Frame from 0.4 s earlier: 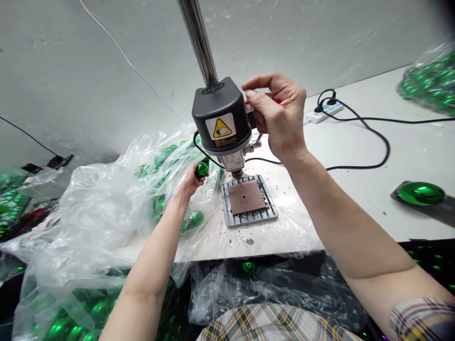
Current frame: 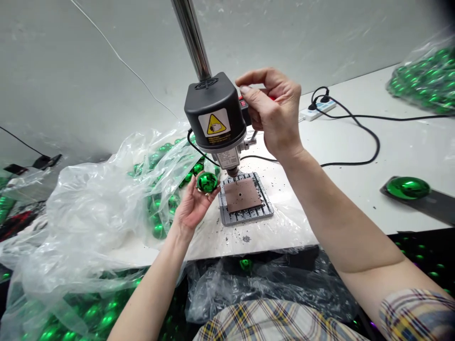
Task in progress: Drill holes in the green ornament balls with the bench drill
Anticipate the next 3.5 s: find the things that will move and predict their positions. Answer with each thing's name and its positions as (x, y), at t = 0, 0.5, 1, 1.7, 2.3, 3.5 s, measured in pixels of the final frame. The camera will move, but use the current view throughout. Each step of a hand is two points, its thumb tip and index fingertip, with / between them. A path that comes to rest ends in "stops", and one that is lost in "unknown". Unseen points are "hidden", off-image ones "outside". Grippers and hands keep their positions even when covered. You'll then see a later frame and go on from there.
shiny green ornament ball: (207, 182) (218, 198) (221, 192) (233, 187) (240, 189) (240, 189)
drill feed lever with red knob: (256, 128) (258, 130) (256, 126) (256, 126) (255, 126) (263, 152)
left hand: (199, 176)/(206, 173) (213, 189)/(216, 191) (216, 188)/(215, 185) (238, 191)/(229, 181) (249, 196)/(237, 183) (249, 198)/(237, 184)
right hand: (236, 77)/(236, 88) (231, 79)/(236, 89) (240, 82)/(235, 82) (239, 80)/(235, 81) (241, 82)/(234, 84) (258, 152)/(259, 146)

